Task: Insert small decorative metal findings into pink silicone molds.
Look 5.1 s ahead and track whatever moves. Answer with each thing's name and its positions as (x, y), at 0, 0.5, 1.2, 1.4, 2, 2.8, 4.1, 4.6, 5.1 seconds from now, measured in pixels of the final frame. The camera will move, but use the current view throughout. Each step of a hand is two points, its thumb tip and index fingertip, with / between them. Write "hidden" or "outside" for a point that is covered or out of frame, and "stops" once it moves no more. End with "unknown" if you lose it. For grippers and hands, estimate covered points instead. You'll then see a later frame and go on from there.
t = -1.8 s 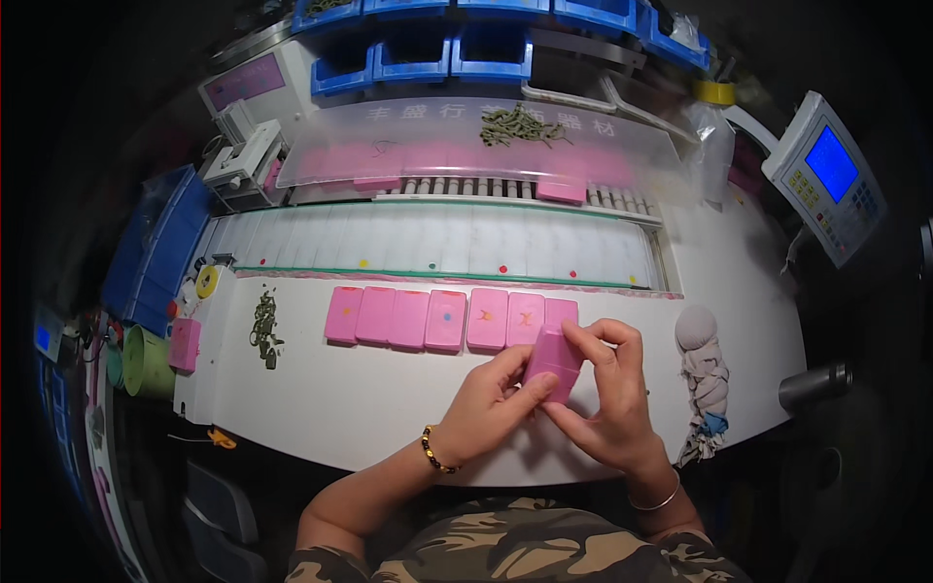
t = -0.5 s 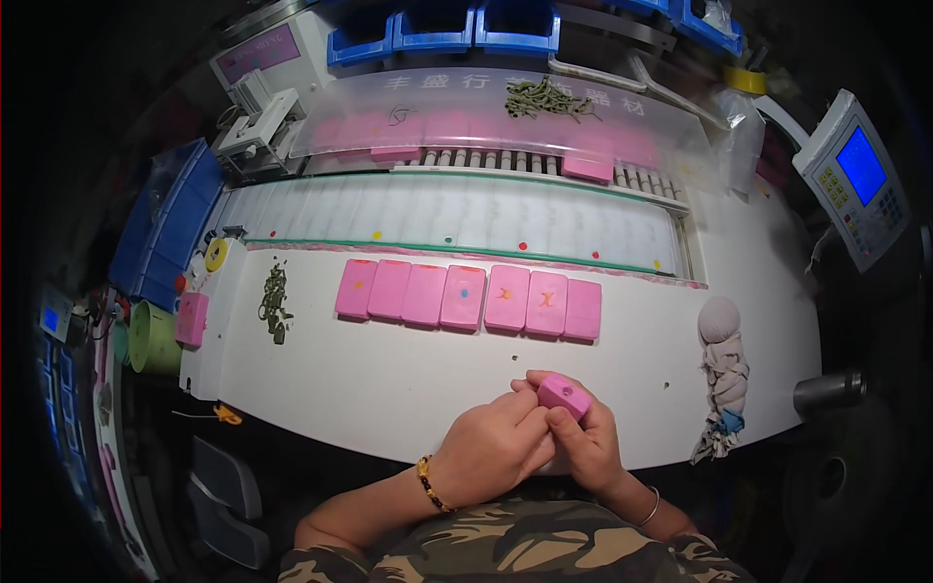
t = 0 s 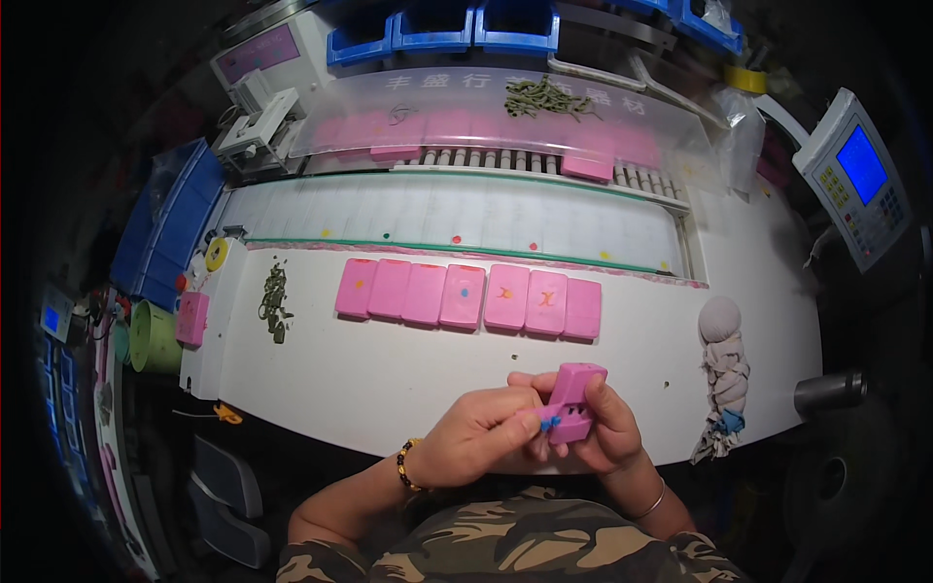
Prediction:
pink silicone mold with blue cavity: (570, 404) (541, 380) (537, 350) (518, 354) (496, 390) (499, 442) (510, 422) (520, 425) (501, 427)
small olive-green decorative finding: hidden hidden (512, 352) (503, 336) (501, 382) (535, 361) (526, 359) (531, 372) (524, 356)
left hand: (537, 420)/(540, 448) (544, 406)/(519, 379) (527, 386)/(500, 292) (503, 344)/(502, 293) (480, 324)/(505, 333) (523, 371)/(551, 381) (530, 376)/(533, 365) (538, 381)/(543, 373) (528, 371)/(529, 371)
right hand: (601, 373)/(527, 378) (532, 405)/(543, 335) (565, 368)/(575, 307) (535, 399)/(549, 352) (523, 385)/(524, 351) (534, 394)/(553, 390) (539, 379)/(547, 382) (552, 372)/(547, 386) (566, 358)/(558, 343)

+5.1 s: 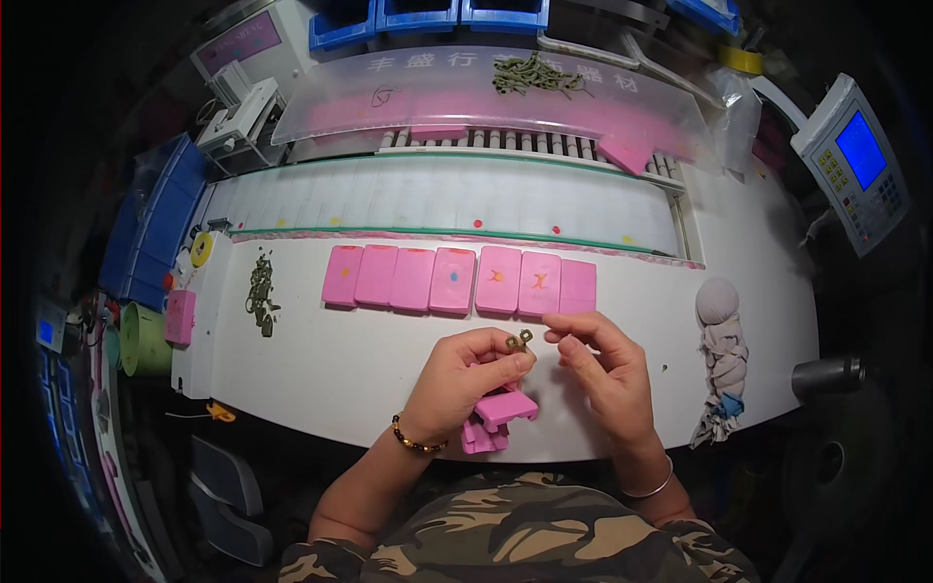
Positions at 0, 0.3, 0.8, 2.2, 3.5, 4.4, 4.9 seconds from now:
pink silicone mold with blue cavity: (497, 417) (502, 422) (506, 399) (498, 426) (484, 238) (544, 385) (537, 396)
left hand: (523, 357)/(525, 358) (530, 369)/(529, 367) (514, 364)/(516, 349) (525, 370)/(519, 372) (523, 153)/(520, 160) (533, 341)/(548, 343) (524, 349)/(550, 365)
right hand: (563, 343)/(554, 327) (540, 364)/(527, 330) (533, 370)/(527, 340) (539, 363)/(536, 325) (561, 350)/(569, 305) (565, 347)/(567, 334) (573, 346)/(562, 350)

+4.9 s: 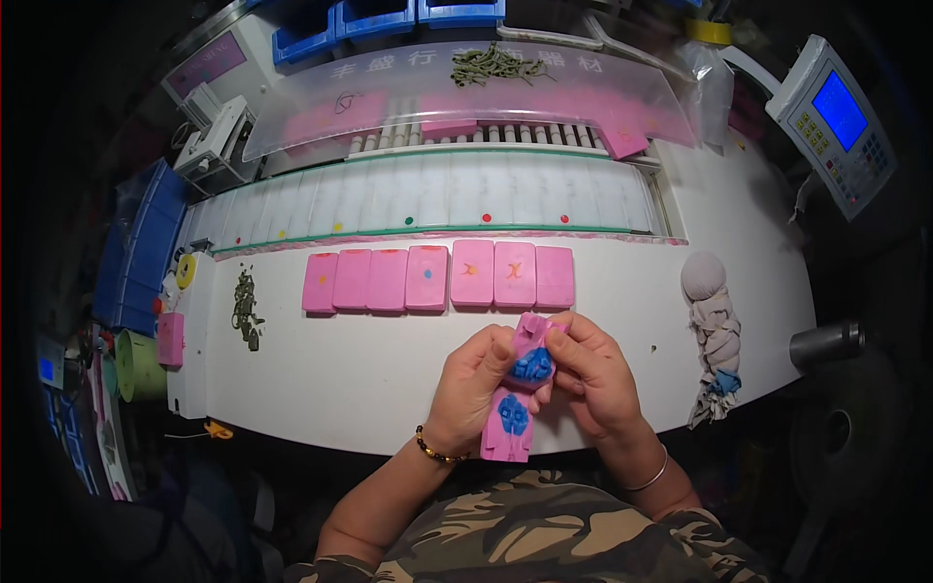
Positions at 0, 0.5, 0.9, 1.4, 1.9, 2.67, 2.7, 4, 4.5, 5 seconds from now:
pink silicone mold with blue cavity: (519, 388) (513, 397) (485, 339) (488, 335) (470, 366) (417, 370) (432, 370) (539, 346) (639, 318) (602, 322)
white cloth powder pouch: (713, 325) (713, 325) (713, 325) (726, 288) (571, 326) (639, 303) (636, 302) (676, 314) stops
left hand: (500, 341)/(530, 355) (531, 317)/(555, 357) (466, 251)/(513, 310) (486, 242)/(523, 294) (468, 232)/(511, 280) (440, 257)/(488, 288) (450, 262)/(496, 294) (517, 344)/(519, 328) (488, 315)/(505, 319) (517, 333)/(517, 311)
right hand: (552, 334)/(541, 339) (543, 336)/(539, 319) (639, 285)/(658, 236) (701, 307)/(726, 241) (586, 351)/(552, 314) (636, 308)/(621, 270) (626, 314)/(614, 273) (550, 356)/(552, 332) (561, 330)/(543, 303) (536, 353)/(544, 317)

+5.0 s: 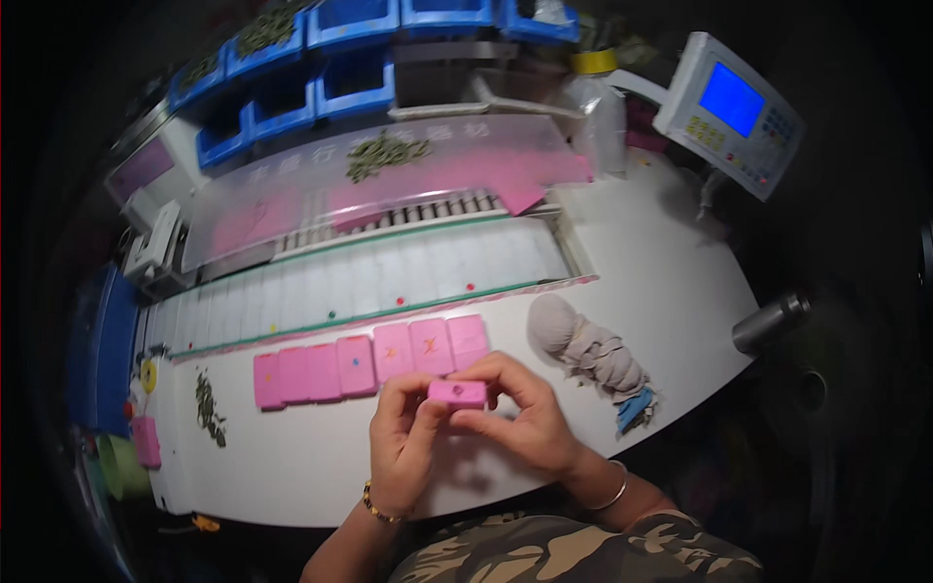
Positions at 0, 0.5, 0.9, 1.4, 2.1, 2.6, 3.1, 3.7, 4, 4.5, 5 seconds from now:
pink silicone mold with blue cavity: (458, 396) (370, 391) (241, 308) (160, 324) stops
pink silicone mold with blue cavity: (468, 340) (468, 340) (468, 340) (468, 340) (478, 333) (471, 404) (475, 391) (465, 382) (447, 401) (438, 405) (412, 385)
left hand: (438, 402)/(436, 383) (456, 397)/(422, 370) (294, 300)/(274, 289) (250, 281)/(247, 281) (332, 326)/(313, 289) (461, 430)/(459, 397) (475, 432)/(457, 419) (454, 422)/(448, 427) (455, 428)/(428, 415) (436, 434)/(413, 391) (380, 372)/(381, 338)
right hand: (461, 416)/(460, 384) (452, 378)/(450, 346) (489, 360)/(485, 318) (497, 359)/(490, 317) (488, 367)/(479, 297) (455, 425)/(429, 368) (461, 408)/(446, 360) (469, 378)/(439, 345) (442, 428)/(425, 359) (450, 442)/(428, 374) (446, 417)/(442, 369)

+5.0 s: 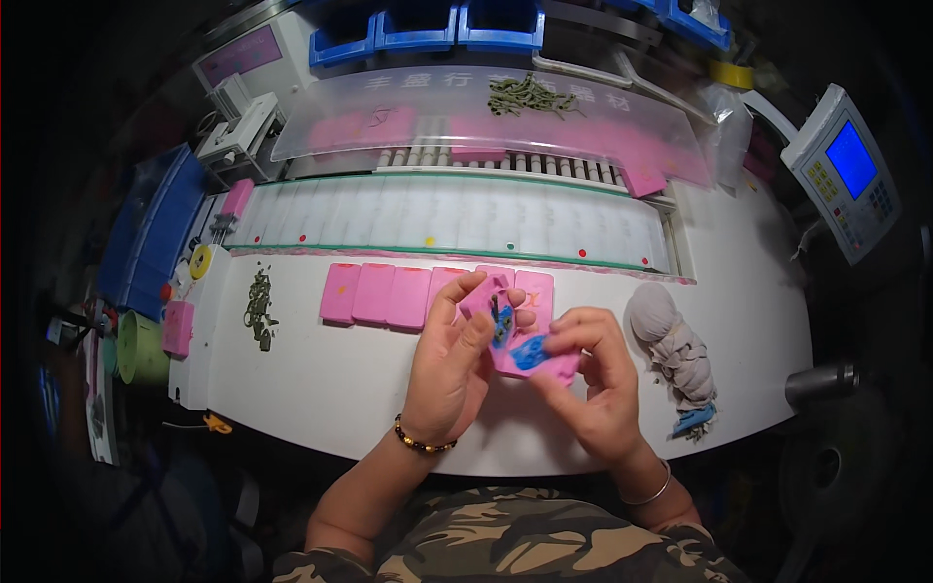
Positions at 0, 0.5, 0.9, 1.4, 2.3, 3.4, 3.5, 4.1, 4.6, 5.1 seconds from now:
pink silicone mold with blue cavity: (516, 335) (488, 375) (492, 381) (487, 398) (495, 423) (503, 396) (501, 392) (505, 401) (507, 403) (496, 406)
small olive-green decorative finding: (497, 321) (491, 359) (490, 365) (550, 337) (524, 357) (522, 351) (518, 348) (527, 355) (525, 349) (540, 330)
left hand: (486, 313)/(488, 278) (463, 304)/(495, 322) (468, 317)/(492, 321) (464, 304)/(502, 314) (520, 368)/(528, 368) (510, 362)/(516, 350) (507, 358)/(514, 347) (513, 366)/(522, 351) (520, 364)/(528, 344) (515, 360)/(519, 339)
right hand: (538, 378)/(551, 327) (519, 377)/(526, 330) (509, 376)/(511, 359) (561, 348)/(579, 335) (532, 389)/(554, 383) (547, 364)/(552, 351) (554, 353)/(556, 338) (539, 361)/(527, 361) (545, 358)/(541, 360) (564, 348)/(572, 340)

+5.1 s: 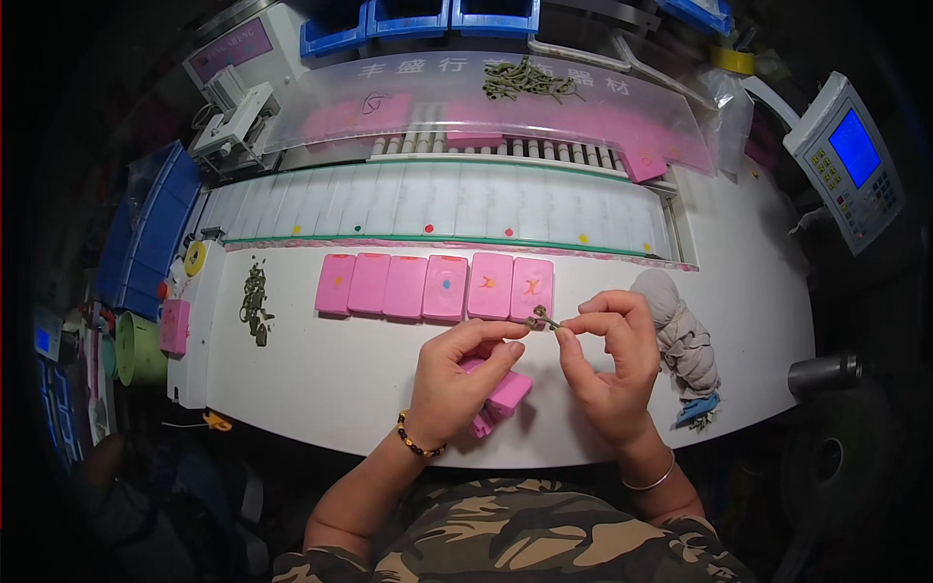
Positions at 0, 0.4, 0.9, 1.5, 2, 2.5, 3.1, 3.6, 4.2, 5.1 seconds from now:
pink silicone mold with blue cavity: (497, 396) (501, 400) (502, 404) (360, 210) (511, 308) (544, 378) (526, 385) (513, 369) (508, 355) (503, 350)
small olive-green decorative finding: (541, 318) (544, 316) (518, 329) hidden hidden hidden hidden hidden hidden hidden
white cloth powder pouch: (681, 340) (681, 340) (681, 340) (681, 340) (681, 340) (681, 340) (681, 340) (681, 340) (670, 331) (572, 374)
left hand: (516, 349)/(520, 327) (516, 351)/(526, 337) (519, 345)/(524, 343) (401, 152)/(406, 173) (528, 212)/(536, 244) (548, 344)/(545, 339) (544, 332)/(566, 341) (503, 288)/(541, 333) (496, 279)/(528, 320) (473, 276)/(501, 301)
right hand: (566, 336)/(574, 328) (567, 341)/(571, 330) (547, 360)/(544, 345) (579, 337)/(590, 343) (561, 345)/(572, 310) (563, 346)/(571, 333) (553, 338)/(544, 337) (545, 328)/(542, 293) (655, 351)/(663, 276) (594, 367)/(555, 337)

